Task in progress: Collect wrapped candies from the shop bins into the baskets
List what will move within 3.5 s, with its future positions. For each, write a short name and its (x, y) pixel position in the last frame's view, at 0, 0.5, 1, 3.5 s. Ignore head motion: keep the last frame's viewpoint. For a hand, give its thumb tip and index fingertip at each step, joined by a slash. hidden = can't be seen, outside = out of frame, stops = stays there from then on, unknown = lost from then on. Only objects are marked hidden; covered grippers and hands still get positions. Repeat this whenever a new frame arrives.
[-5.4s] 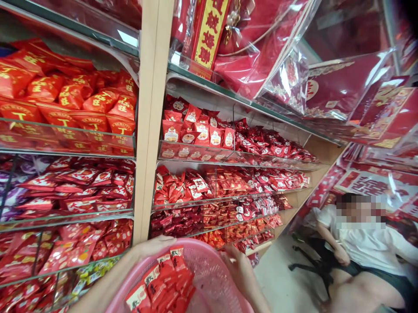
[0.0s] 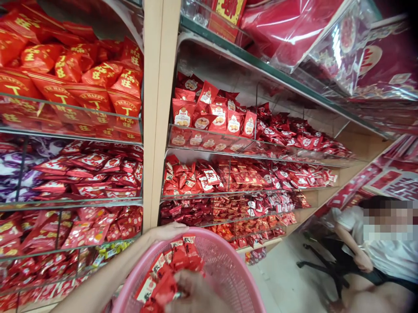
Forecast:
red candy packet with cream label: (166, 287) (151, 285) (174, 262) hidden
right hand: outside/(162, 294) (150, 309)/(152, 288) (178, 267)/(179, 256) (169, 267)/(171, 258)

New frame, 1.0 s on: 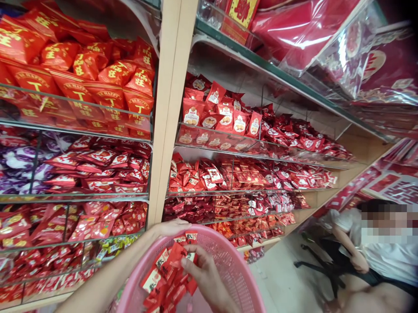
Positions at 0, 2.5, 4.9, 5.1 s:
left hand: (193, 226)/(196, 233) (192, 225)/(195, 232) (192, 220)/(196, 229) (193, 226)/(188, 238)
right hand: (184, 260)/(184, 251) (173, 261)/(175, 253) (209, 217)/(209, 227) (208, 219)/(207, 228)

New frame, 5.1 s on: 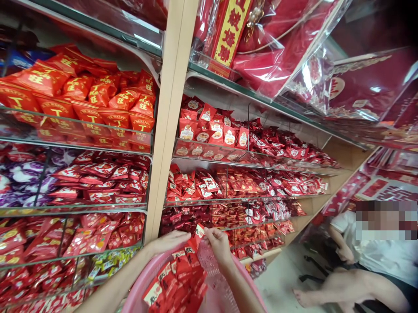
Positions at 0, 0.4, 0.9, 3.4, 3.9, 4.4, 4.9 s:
pink plastic basket: (191, 285) (192, 292) (196, 294) (194, 271) (192, 265) (192, 270) (194, 291)
red candy packet with cream label: (197, 237) (196, 243) (201, 247) hidden hidden hidden hidden
red candy packet with cream label: hidden hidden hidden hidden hidden (192, 178) (194, 252)
left hand: (191, 235)/(186, 248) (192, 249)/(179, 254) (197, 251)/(185, 260) (194, 239)/(191, 252) (190, 240)/(188, 250) (190, 239)/(187, 250) (193, 237)/(189, 247)
right hand: (206, 228)/(205, 237) (200, 231)/(199, 236) (206, 234)/(206, 241) (190, 242)/(187, 244) (193, 172)/(195, 175) (200, 181)/(199, 184) (210, 237)/(210, 241)

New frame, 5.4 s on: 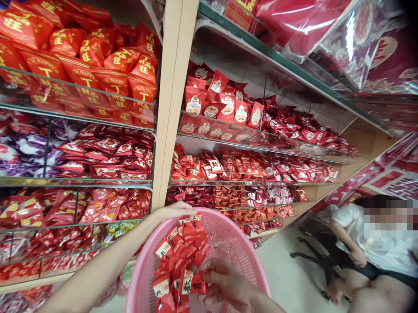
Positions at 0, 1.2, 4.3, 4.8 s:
pink plastic basket: (197, 270) (193, 251) (195, 252) (194, 254)
right hand: (203, 276)/(202, 271) (197, 246)/(202, 248) (207, 208)/(203, 206) (207, 209)/(205, 209)

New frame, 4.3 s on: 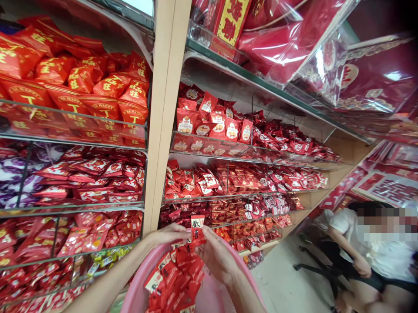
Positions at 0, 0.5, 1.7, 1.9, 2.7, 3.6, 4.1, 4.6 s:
pink plastic basket: (193, 283) (192, 285) (192, 306) (194, 310) (196, 311) (196, 312) (197, 303) (195, 295)
red candy packet with cream label: (197, 230) (199, 232) outside outside outside outside hidden hidden
right hand: (204, 230)/(200, 227) (204, 231)/(202, 230) outside outside (195, 311)/outside outside outside (185, 193)/(188, 191)

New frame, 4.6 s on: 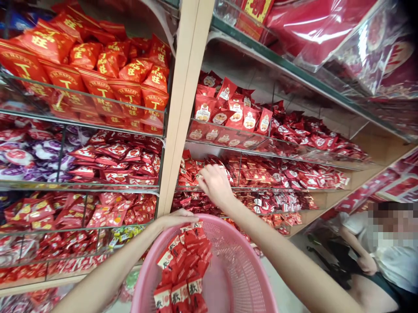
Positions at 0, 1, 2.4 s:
left hand: (199, 219)/(194, 230) (193, 227)/(197, 229) (198, 228)/(198, 232)
right hand: (197, 180)/(200, 179) (215, 219)/(213, 219) (199, 220)/(199, 216)

